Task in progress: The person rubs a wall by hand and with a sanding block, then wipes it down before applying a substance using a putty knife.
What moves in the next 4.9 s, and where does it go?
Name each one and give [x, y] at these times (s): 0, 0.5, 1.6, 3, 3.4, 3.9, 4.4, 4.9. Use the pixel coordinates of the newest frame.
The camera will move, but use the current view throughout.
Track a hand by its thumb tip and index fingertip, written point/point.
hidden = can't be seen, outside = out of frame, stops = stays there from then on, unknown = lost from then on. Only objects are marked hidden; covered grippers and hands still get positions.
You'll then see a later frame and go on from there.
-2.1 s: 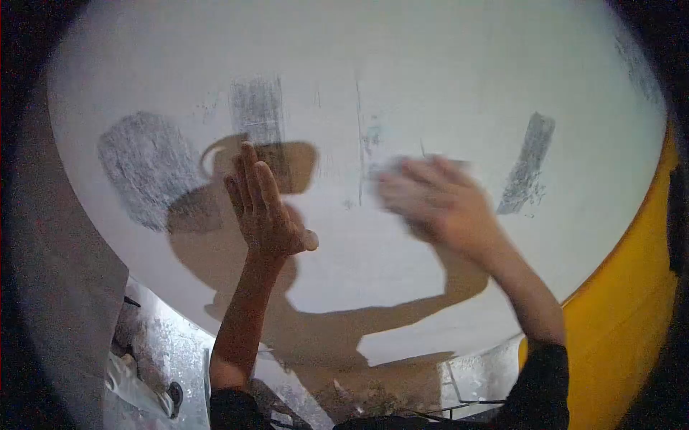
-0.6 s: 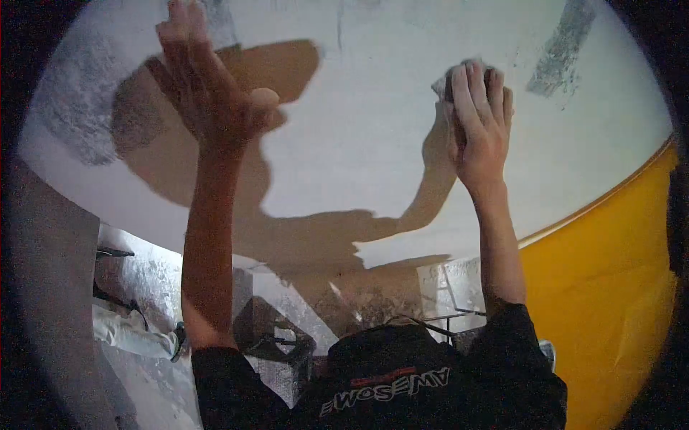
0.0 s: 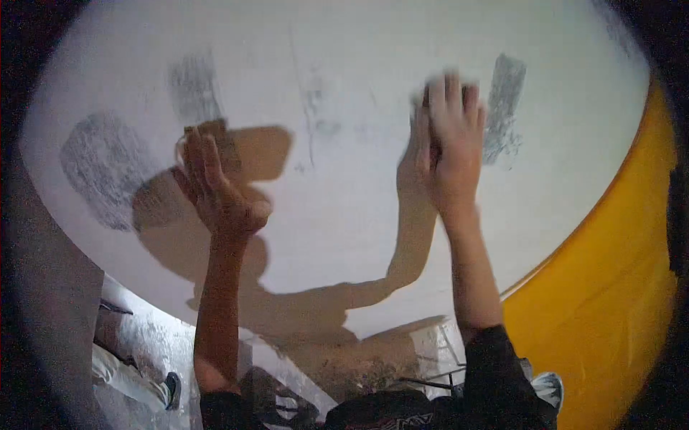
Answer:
sandpaper-wrapped sanding block: [444, 111] [440, 73] [351, 98] [276, 81] [356, 99] [287, 81] [337, 96] [471, 120]
left hand: [257, 178]/[204, 135] [266, 158]/[215, 119] [272, 165]/[237, 113] [276, 174]/[226, 119] [282, 166]/[224, 118] [248, 153]/[203, 121] [261, 175]/[217, 126] [272, 181]/[231, 133]
right hand: [421, 126]/[431, 91] [420, 97]/[434, 68] [331, 116]/[334, 88] [261, 120]/[256, 81] [338, 119]/[329, 88] [278, 101]/[268, 72] [304, 124]/[301, 90] [468, 136]/[467, 106]

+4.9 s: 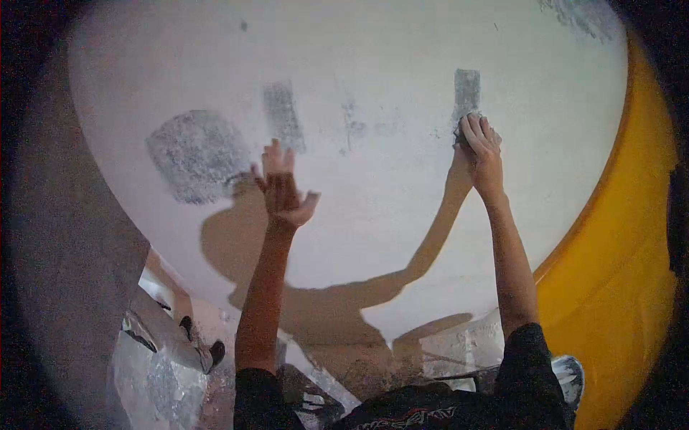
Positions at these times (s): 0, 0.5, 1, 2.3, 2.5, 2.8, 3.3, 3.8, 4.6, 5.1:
sandpaper-wrapped sanding block: [469, 131] [485, 244] [513, 338] hidden hidden hidden hidden hidden hidden hidden
metal putty knife with dark handle: hidden hidden hidden hidden hidden hidden hidden [489, 357] [344, 242] [384, 220]
left hand: [317, 183]/[287, 148] [445, 160]/[424, 133] [511, 340]/[504, 333] [518, 374]/[511, 371] [516, 371]/[509, 368] [507, 368]/[501, 367] [472, 368]/[465, 363] [421, 331]/[417, 324] [333, 241]/[335, 231] [372, 210]/[371, 203]
right hand: [469, 144]/[465, 120] [500, 240]/[508, 229] [529, 334]/[526, 329] outside outside [505, 405]/[513, 400] [497, 405]/[498, 402] [483, 368]/[490, 364] [356, 272]/[356, 250] [384, 236]/[393, 216]

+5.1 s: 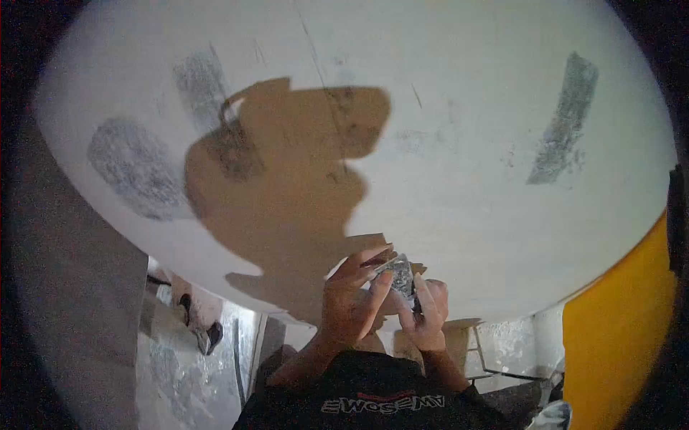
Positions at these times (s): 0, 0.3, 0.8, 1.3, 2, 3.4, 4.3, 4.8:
metal putty knife with dark handle: [404, 282] [424, 280] [410, 277] [430, 286] [542, 237] [553, 133] [533, 93] [530, 121]
left hand: [388, 274]/[387, 257] [408, 275]/[404, 254] [379, 264]/[369, 249] [364, 279]/[349, 264] [424, 166]/[421, 97] [420, 137]/[412, 60] [421, 140]/[414, 65] [423, 144]/[411, 66]
right hand: [400, 293]/[418, 274] [410, 291]/[431, 271] [405, 290]/[423, 276] [423, 300]/[435, 285] [526, 263]/[544, 229] [544, 181]/[562, 136] [536, 153]/[549, 107] [528, 174]/[543, 132]

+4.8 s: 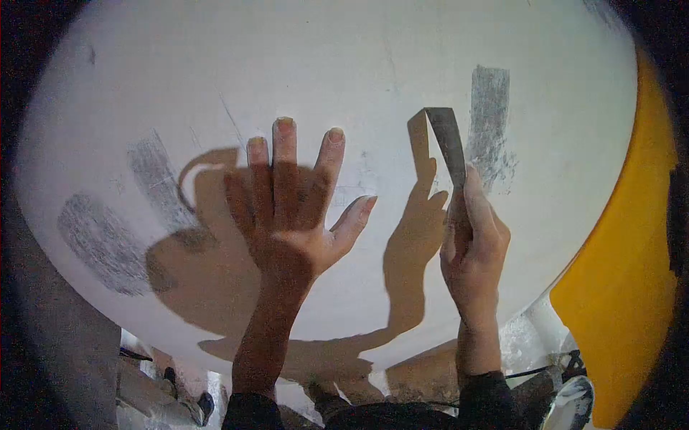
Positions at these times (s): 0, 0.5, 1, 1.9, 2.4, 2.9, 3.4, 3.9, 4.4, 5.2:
metal putty knife with dark handle: [451, 156] [426, 194] [450, 142] [440, 139] [440, 154] [442, 169] [452, 179] [438, 185] [413, 183] [410, 166]
right hand: [458, 204]/[464, 163] [408, 240]/[421, 209] [470, 204]/[468, 152] [434, 199]/[448, 154] [423, 214]/[434, 177] [456, 210]/[455, 177] [475, 230]/[468, 182] [457, 237]/[459, 198] [431, 247]/[429, 191] [431, 231]/[428, 173]

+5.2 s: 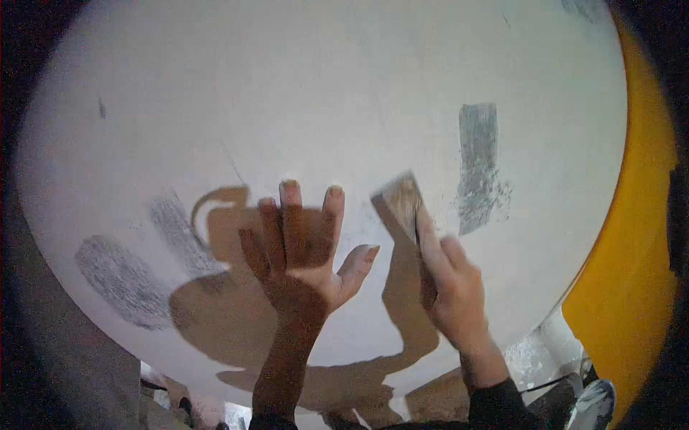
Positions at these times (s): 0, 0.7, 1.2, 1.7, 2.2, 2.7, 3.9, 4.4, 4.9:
metal putty knife with dark handle: [407, 210] [465, 304] [464, 302] [320, 320] [289, 308] [272, 285] [237, 238] [268, 270] [232, 228]
left hand: [361, 248]/[328, 190] [396, 237]/[369, 169] [419, 359]/[422, 316] [266, 342]/[242, 309] [281, 332]/[260, 304] [284, 336]/[264, 303] [274, 328]/[266, 309] [265, 324]/[261, 316] [274, 330]/[267, 312]
right hand: [431, 266]/[422, 215] [461, 329]/[465, 300] [460, 333]/[472, 302] [318, 343]/[325, 325] [302, 342]/[281, 308] [288, 322]/[261, 275] [256, 286]/[236, 239] [283, 313]/[266, 270] [255, 280]/[230, 232]

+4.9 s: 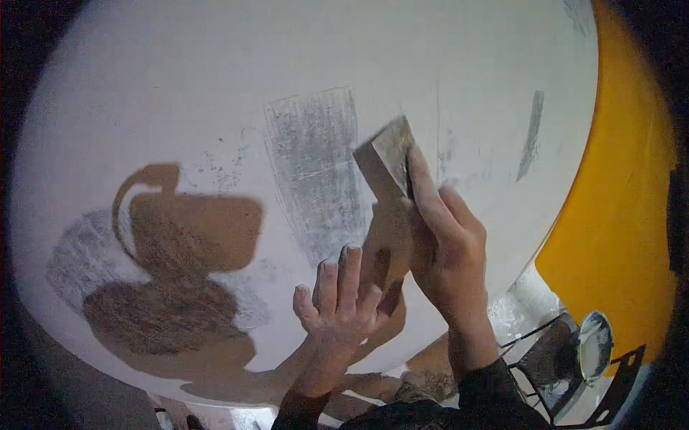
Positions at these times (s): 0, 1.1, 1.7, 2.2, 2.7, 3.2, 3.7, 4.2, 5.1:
metal putty knife with dark handle: [398, 159] [404, 186] [401, 178] [404, 219] [443, 269] [404, 231] [398, 219] [401, 213] [396, 226]
left hand: [379, 291]/[370, 271] [382, 299]/[370, 267] [383, 306]/[368, 271] [418, 347]/[412, 319] [452, 294]/[430, 275] [418, 232]/[407, 255] [412, 214]/[399, 253] [412, 207]/[409, 244] [402, 216]/[400, 245]
right hand: [419, 217]/[414, 160] [423, 233]/[420, 180] [427, 245]/[428, 175] [431, 262]/[420, 211] [453, 309]/[440, 269] [484, 234]/[527, 211] [478, 229]/[516, 208] [477, 234]/[483, 195] [480, 235]/[484, 196]

